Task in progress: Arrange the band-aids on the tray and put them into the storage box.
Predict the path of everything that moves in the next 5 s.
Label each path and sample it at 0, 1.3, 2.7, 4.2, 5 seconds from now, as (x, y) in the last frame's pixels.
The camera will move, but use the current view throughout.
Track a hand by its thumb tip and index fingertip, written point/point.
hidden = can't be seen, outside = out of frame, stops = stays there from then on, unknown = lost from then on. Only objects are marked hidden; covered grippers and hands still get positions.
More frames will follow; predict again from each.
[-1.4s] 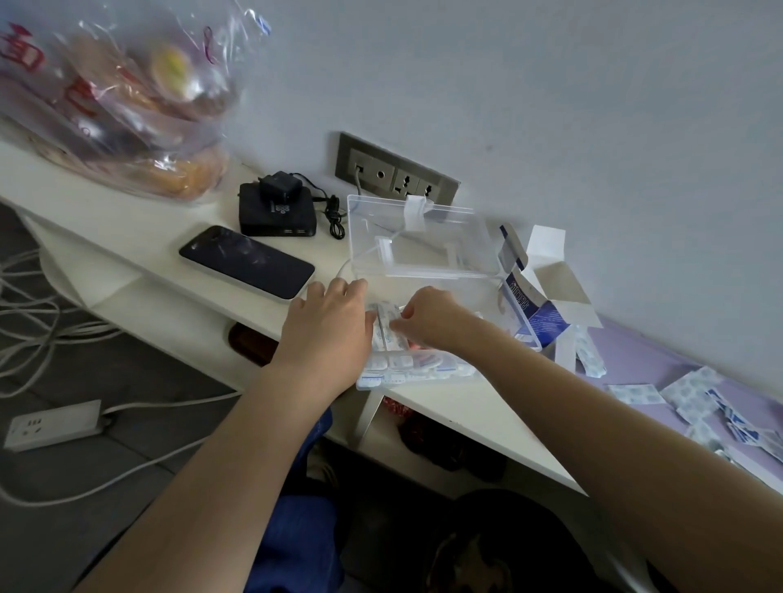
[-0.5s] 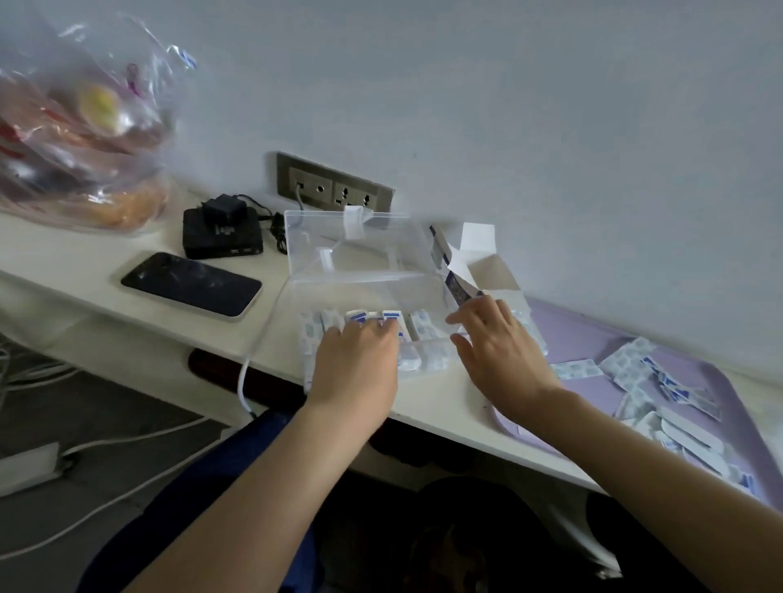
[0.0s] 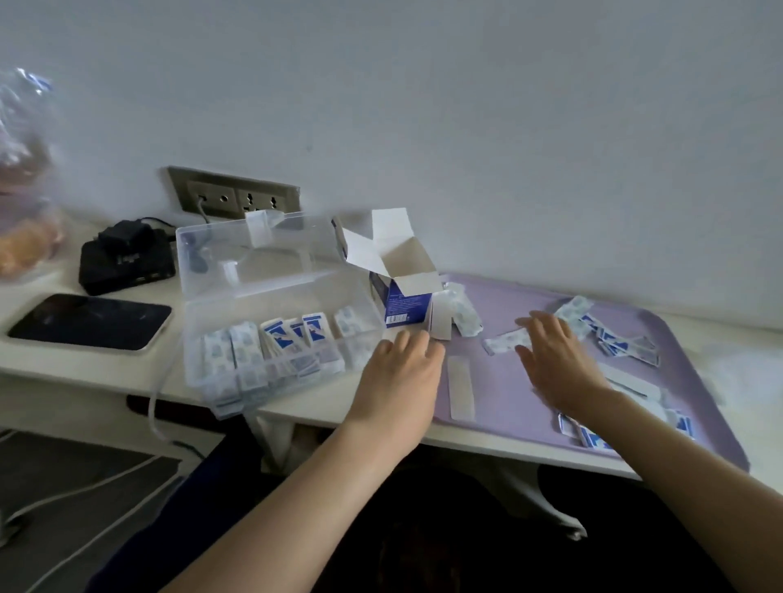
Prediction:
stack of white-backed band-aids: hidden (500, 334) (484, 356) (496, 345) (488, 366)
left hand: (414, 405)/(427, 380) (490, 327)/(487, 319) (480, 356)/(471, 348) (489, 336)/(486, 349) (469, 368)/(470, 347)
right hand: (518, 345)/(519, 319) (520, 322)/(517, 308) (485, 367)/(478, 337) (498, 346)/(494, 325) (490, 376)/(496, 342)

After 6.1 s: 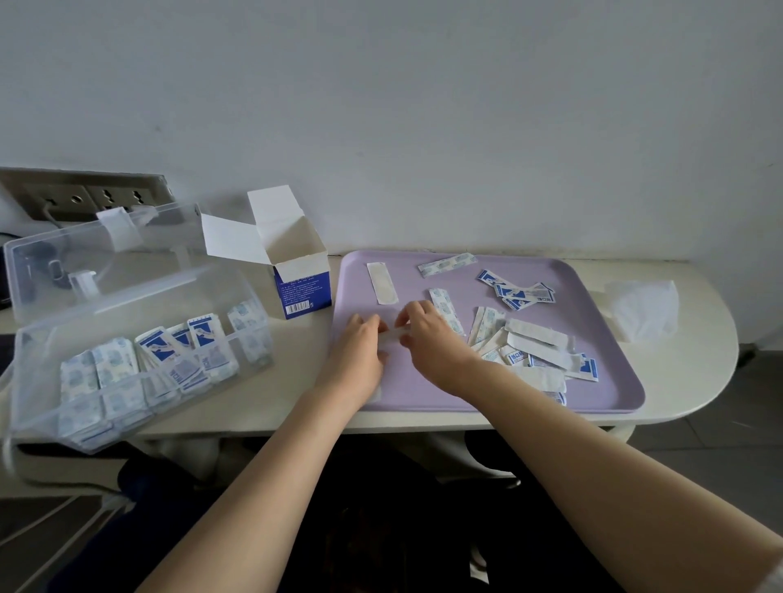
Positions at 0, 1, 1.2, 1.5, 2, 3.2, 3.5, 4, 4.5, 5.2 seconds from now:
stack of white-backed band-aids: (391, 335) (362, 349) (341, 356) (307, 365) (148, 340) (152, 356) (156, 353) (144, 356) stops
left hand: (380, 342)/(383, 330) (345, 360)/(348, 350) (322, 363)/(328, 359) (263, 376)/(290, 359) (132, 329)/(133, 328) (35, 379)/(21, 348) (37, 380)/(22, 350) (40, 379)/(28, 349) (55, 369)/(47, 331) (351, 348)/(361, 334)
right hand: (410, 333)/(402, 319) (364, 348)/(368, 339) (364, 354)/(351, 349) (318, 361)/(310, 352) (143, 336)/(185, 332) (164, 349)/(187, 350) (160, 340)/(187, 346) (150, 340)/(181, 348) (161, 339)/(177, 335) (420, 327)/(422, 307)

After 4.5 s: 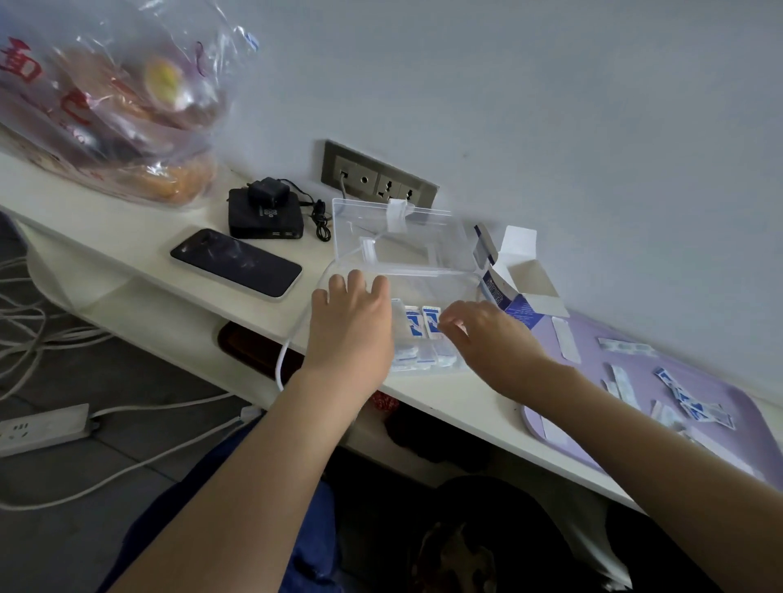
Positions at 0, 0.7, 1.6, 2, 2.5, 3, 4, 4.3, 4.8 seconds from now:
bunch of patterned band-aids: hidden hidden hidden (619, 347) (614, 360) (622, 411) (615, 412) (617, 424) (621, 426)
left hand: (381, 310)/(382, 280) (574, 391)/(578, 382) (604, 384)/(596, 372) (595, 359)/(572, 337) (599, 363)/(590, 347) (612, 402)/(610, 394) (613, 411)/(600, 382) (583, 394)/(577, 377) (558, 427)/(551, 392)
right hand: (445, 318)/(440, 318) (617, 398)/(616, 379) (639, 376)/(627, 373) (632, 357)/(625, 335) (613, 361)/(616, 351) (650, 390)/(646, 371) (612, 417)/(627, 380) (619, 440)/(629, 406) (630, 446)/(634, 409)

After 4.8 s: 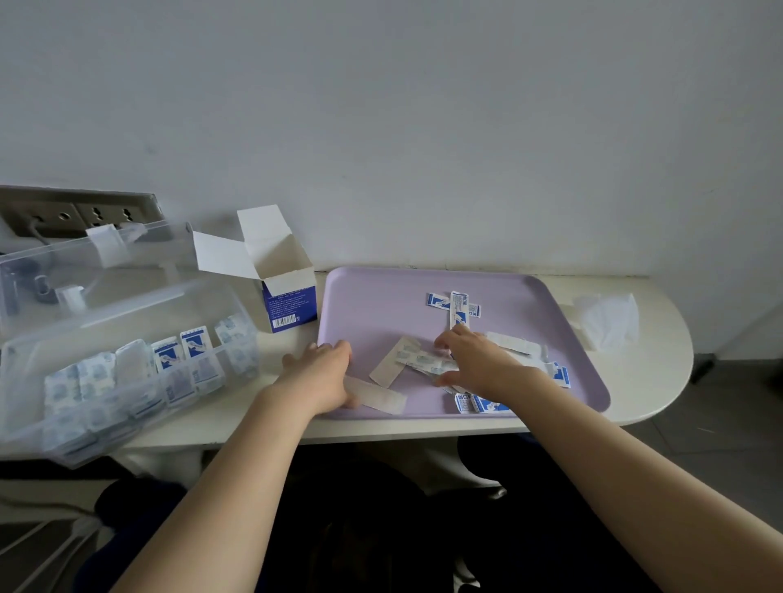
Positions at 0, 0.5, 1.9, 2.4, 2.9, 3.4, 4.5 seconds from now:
bunch of patterned band-aids: (423, 361) (422, 359) (408, 366) (412, 372) (413, 393) (410, 381) (389, 365)
single beige band-aid: (373, 395) (396, 395) (402, 407) hidden hidden hidden hidden
left hand: (359, 393)/(350, 359) (375, 384)/(363, 376) (402, 375)/(392, 333) (415, 381)/(398, 349) (401, 398)/(394, 370) (406, 381)/(395, 371) (371, 369)/(362, 351)
right hand: (431, 377)/(432, 339) (428, 376)/(432, 348) (400, 395)/(416, 342) (407, 390)/(398, 343) (410, 402)/(410, 372) (408, 388)/(407, 365) (405, 368)/(402, 326)

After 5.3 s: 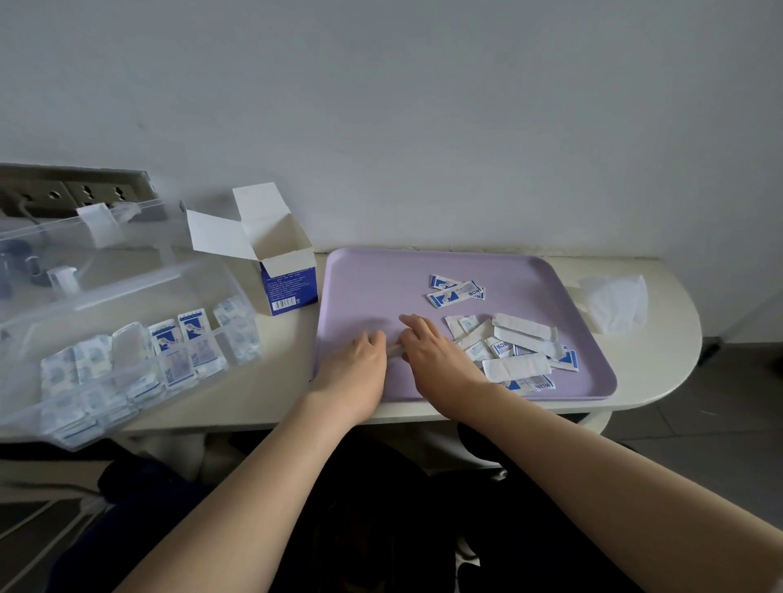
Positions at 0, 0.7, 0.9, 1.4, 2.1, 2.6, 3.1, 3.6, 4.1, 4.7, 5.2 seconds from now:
bunch of patterned band-aids: (394, 350) (358, 332) (332, 348) (257, 337) (143, 306) (165, 335) (162, 340) (169, 349) stops
bunch of plain white band-aids: (525, 334) (525, 334) (525, 334) (525, 334) (525, 334) (525, 334) (525, 334) (525, 334) (525, 334) (517, 340) (511, 345)
left hand: (372, 351)/(377, 342) (318, 334)/(336, 334) (284, 341)/(305, 336) (221, 312)/(221, 312) (74, 365)/(62, 331) (67, 361)/(36, 343) (67, 360)/(42, 344) (59, 379)/(43, 347) (243, 387)/(225, 355) (390, 381)/(388, 362) (446, 365)/(434, 353)
right hand: (416, 353)/(399, 334) (374, 326)/(381, 341) (358, 348)/(358, 351) (278, 339)/(267, 332) (146, 301)/(169, 312) (166, 340)/(192, 333) (172, 330)/(190, 337) (166, 316)/(177, 323) (272, 327)/(260, 306) (473, 339)/(488, 305) (507, 361)/(506, 319)

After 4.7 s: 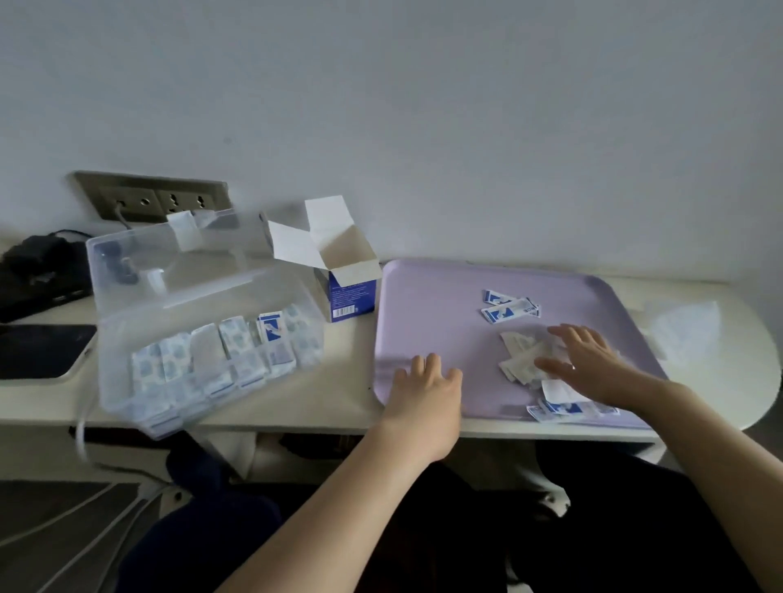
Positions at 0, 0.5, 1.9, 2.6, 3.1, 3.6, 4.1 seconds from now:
bunch of plain white band-aids: (580, 364) (574, 368) (476, 342) (461, 368) (458, 378) (452, 379) (445, 370)
left hand: (451, 396)/(449, 377) (509, 384)/(494, 371) (452, 334)/(446, 350) (453, 365)/(449, 368) (479, 373)/(461, 370) (427, 377)/(436, 370) (423, 370)/(429, 362)
right hand: (533, 359)/(547, 325) (569, 384)/(567, 340) (503, 350)/(499, 347) (494, 364)/(458, 320) (462, 369)/(459, 363) (470, 384)/(446, 352) (460, 361)/(444, 354)

